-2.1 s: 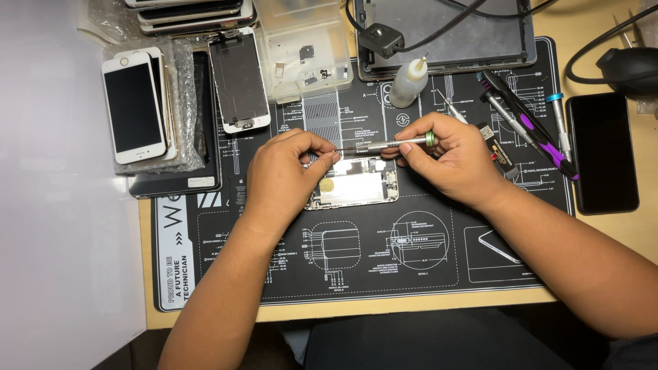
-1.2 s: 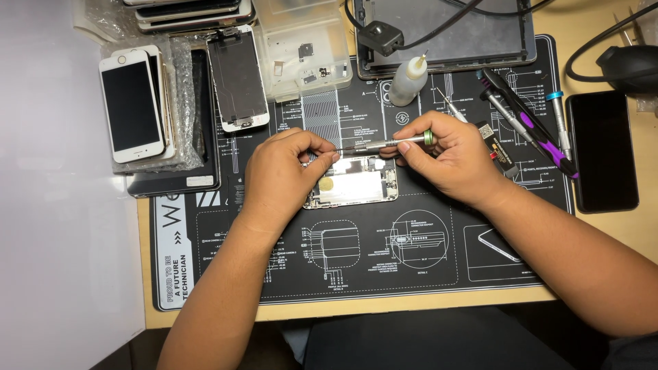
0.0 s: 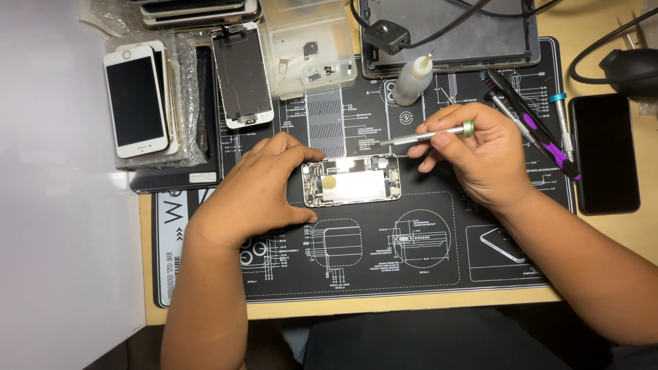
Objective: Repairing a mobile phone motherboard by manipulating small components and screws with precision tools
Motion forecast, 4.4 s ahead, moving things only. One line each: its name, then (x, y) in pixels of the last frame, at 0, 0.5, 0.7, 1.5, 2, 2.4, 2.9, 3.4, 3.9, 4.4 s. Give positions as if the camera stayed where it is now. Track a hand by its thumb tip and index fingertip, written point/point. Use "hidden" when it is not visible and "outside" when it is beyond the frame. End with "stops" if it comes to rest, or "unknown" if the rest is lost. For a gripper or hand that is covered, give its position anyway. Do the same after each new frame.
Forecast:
silver precision screwdriver with green cap: (427, 136) (445, 142) (418, 155) (377, 179) (373, 179) (370, 180) (366, 181) (365, 182) (367, 177) (379, 166)
opened phone chassis with motherboard: (352, 181) (371, 184) (387, 190) stops
left hand: (313, 225)/(314, 159) (333, 216)/(340, 162) (351, 223)/(358, 170) (332, 209)/(344, 163) (338, 224)/(346, 168) (332, 220)/(348, 164) (332, 216)/(346, 166) (337, 213)/(346, 168) (333, 187)/(343, 165) (342, 193)/(340, 188)
right hand: (434, 133)/(433, 127) (448, 141)/(454, 122) (418, 161)/(454, 113) (375, 179)/(391, 160) (372, 181)/(387, 164) (368, 182)/(379, 167) (364, 184)/(371, 170) (364, 187)/(371, 171) (367, 180)/(376, 162) (381, 166)/(399, 134)

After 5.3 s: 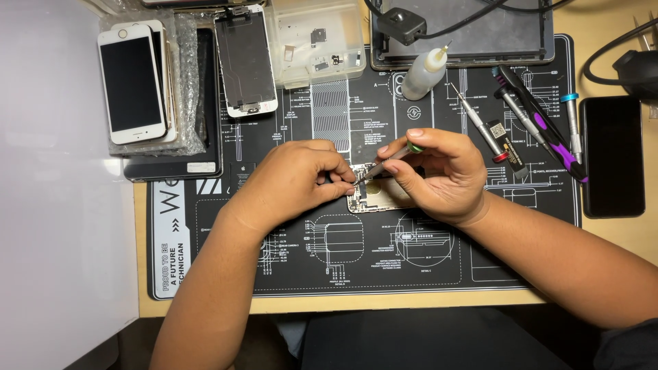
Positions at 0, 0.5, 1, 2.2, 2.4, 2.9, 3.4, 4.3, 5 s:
silver precision screwdriver with green cap: (389, 162) (378, 176) (373, 178) (360, 190) (362, 196) (366, 194) (370, 188) (382, 199) (424, 169)
left hand: (347, 191)/(345, 185) (343, 211)/(348, 168) (344, 212)/(349, 170) (363, 204)/(354, 176) (375, 204)/(357, 186) (366, 201)/(367, 189) (368, 194)/(383, 155) (368, 192)/(380, 167) (377, 180)/(376, 168)
right hand: (390, 164)/(412, 131) (374, 181)/(389, 164) (372, 183)/(381, 169) (363, 208)/(351, 199) (365, 211)/(352, 209) (370, 205)/(359, 205) (371, 196)/(361, 189) (371, 199)/(372, 189) (457, 182)/(460, 177)

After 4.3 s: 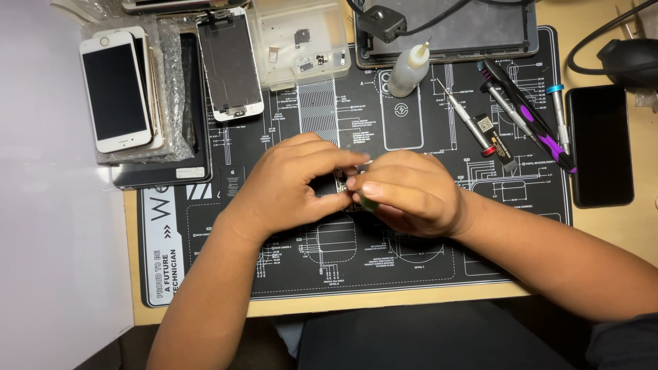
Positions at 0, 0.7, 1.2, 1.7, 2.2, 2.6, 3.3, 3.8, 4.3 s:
silver precision screwdriver with green cap: (364, 197) (410, 165) (496, 113) (482, 96) stops
opened phone chassis with motherboard: (383, 185) (389, 183) (388, 181) (385, 178) (385, 180) (379, 176) stops
left hand: (356, 191)/(366, 165) (364, 178)/(362, 166) (351, 231)/(353, 153) (345, 212)/(349, 156) (345, 212)/(349, 157) (340, 207)/(340, 153) (346, 211)/(332, 145) (305, 127)/(286, 121) (247, 98)/(192, 66)
right hand: (357, 198)/(357, 188) (444, 177)/(447, 172) (507, 123)/(510, 122) (484, 120)/(505, 130) (469, 139)/(485, 136) (471, 137)/(483, 135) (471, 141)/(483, 135) (471, 142)/(491, 134) (475, 139)/(484, 132)

